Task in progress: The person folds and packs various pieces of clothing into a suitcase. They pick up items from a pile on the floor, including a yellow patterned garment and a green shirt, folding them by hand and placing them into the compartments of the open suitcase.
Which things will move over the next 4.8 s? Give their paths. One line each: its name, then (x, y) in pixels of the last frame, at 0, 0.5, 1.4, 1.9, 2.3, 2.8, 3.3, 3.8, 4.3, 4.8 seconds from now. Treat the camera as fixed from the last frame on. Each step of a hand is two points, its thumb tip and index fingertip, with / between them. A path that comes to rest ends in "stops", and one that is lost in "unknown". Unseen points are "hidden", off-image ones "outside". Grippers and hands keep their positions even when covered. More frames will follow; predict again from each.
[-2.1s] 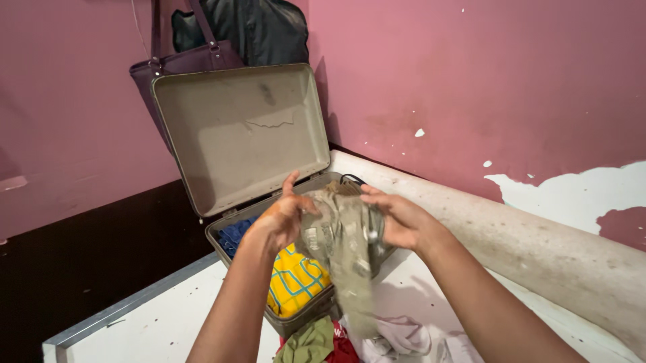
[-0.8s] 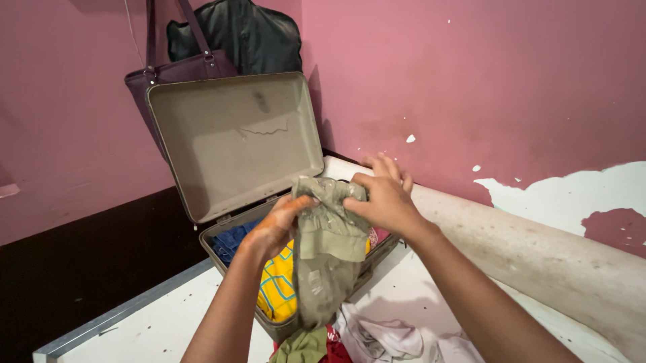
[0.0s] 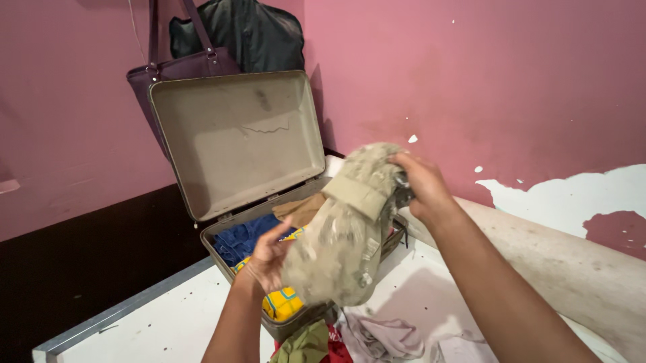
khaki patterned pants: (345, 227) (328, 187) (342, 223) (328, 230) (329, 235) (327, 195) (350, 213) (348, 196) (364, 221) (363, 219)
left hand: (290, 219)/(326, 238) (266, 196)/(277, 182) (291, 195)/(313, 190) (282, 186)/(313, 186) (303, 190)/(315, 186) (284, 166)/(298, 159) (321, 199)/(318, 195) (325, 187)/(315, 184) (349, 228)/(339, 223) (357, 246)/(354, 243)
right hand: (391, 158)/(386, 158) (406, 162)/(395, 158) (366, 184)/(357, 178) (335, 202)/(318, 179) (316, 216)/(310, 190) (353, 189)/(349, 191) (364, 207)/(354, 208) (368, 196)/(361, 195) (381, 221)/(385, 212) (363, 232)/(371, 220)

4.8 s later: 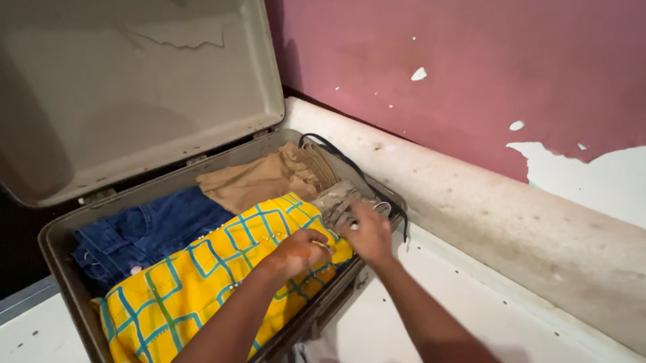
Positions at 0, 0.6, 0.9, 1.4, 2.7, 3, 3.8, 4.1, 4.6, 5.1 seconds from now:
khaki patterned pants: (343, 205) (354, 216) stops
left hand: (332, 253)/(327, 243) (346, 251)/(344, 249) (337, 245)/(332, 244) (334, 285)/(328, 285) outside outside (529, 331)/(474, 263) outside/(527, 260) (427, 330)/(377, 320) outside
right hand: (342, 224)/(357, 202) (369, 232)/(373, 244) (371, 159)/(356, 174) (341, 251)/(346, 226) outside outside (484, 246)/(451, 256) outside unknown

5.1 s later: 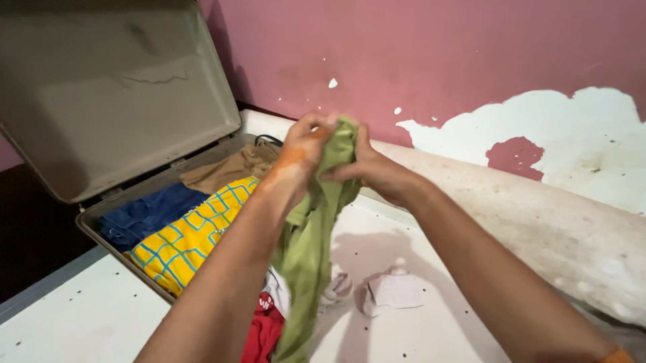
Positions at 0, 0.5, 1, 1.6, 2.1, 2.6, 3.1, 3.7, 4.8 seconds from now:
green long-sleeved shirt: (315, 222) (381, 189) (354, 228) (354, 228) (354, 228) (360, 225) (354, 218) (310, 214) (306, 240)
white crumpled garment: (328, 289) (328, 289) (305, 278) (279, 289) (277, 300) (284, 294) (272, 315) stops
small pale pink cloth: (394, 291) (394, 291) (361, 291) (303, 283) hidden hidden hidden hidden hidden
left hand: (330, 119)/(330, 130) (365, 193)/(357, 176) (299, 305)/(301, 287) (260, 296)/(260, 288) (272, 287)/(254, 284) (283, 281)/(278, 280) (332, 249)/(328, 239) (287, 133)/(293, 140) (290, 218)/(292, 207)
right hand: (341, 167)/(342, 126) (401, 153)/(408, 128) (361, 303)/(369, 273) (283, 277)/(296, 255) (308, 268)/(316, 257) (337, 288)/(339, 280) (321, 203)/(319, 216) (302, 126)/(299, 122) (308, 118)/(302, 125)

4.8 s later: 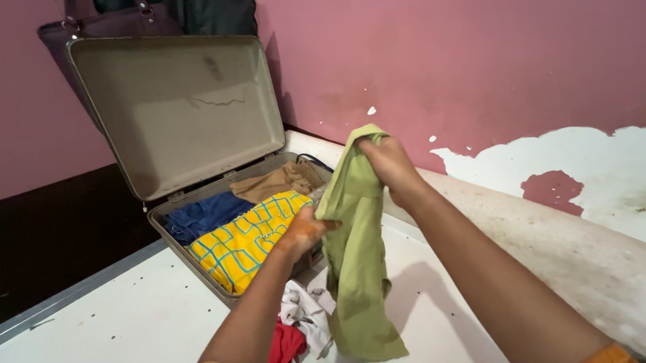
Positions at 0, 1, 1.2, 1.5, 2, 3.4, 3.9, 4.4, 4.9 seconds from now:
green long-sleeved shirt: (355, 242) (345, 250) (351, 240) (356, 214) (367, 192) (390, 190) (355, 248) (357, 221) (354, 216)
left hand: (338, 224)/(339, 216) (349, 164)/(345, 153) (339, 196)/(334, 174) (308, 193)/(303, 179) (281, 141)/(273, 142) (363, 138)/(369, 131) (358, 160)/(371, 157) (354, 154)/(358, 136) (330, 131)/(340, 132)
right hand: (362, 143)/(355, 148) (361, 169)/(348, 169) (367, 151)/(356, 156) (391, 114)/(384, 127) (429, 94)/(430, 116) (485, 113)/(481, 105) (369, 152)/(368, 159) (367, 155)/(372, 159) (360, 137)/(347, 145)

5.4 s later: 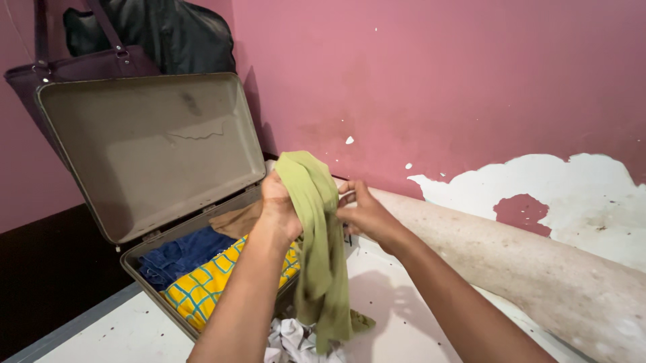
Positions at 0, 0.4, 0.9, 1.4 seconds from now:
green long-sleeved shirt: (318, 242) (320, 237) (316, 254) (361, 276)
left hand: (290, 157)/(308, 161) (270, 151)/(292, 146) (293, 169)/(283, 170) (337, 206)/(324, 204)
right hand: (336, 215)/(343, 195) (335, 218)/(348, 203) (362, 187)/(355, 179) (337, 198)/(336, 193)

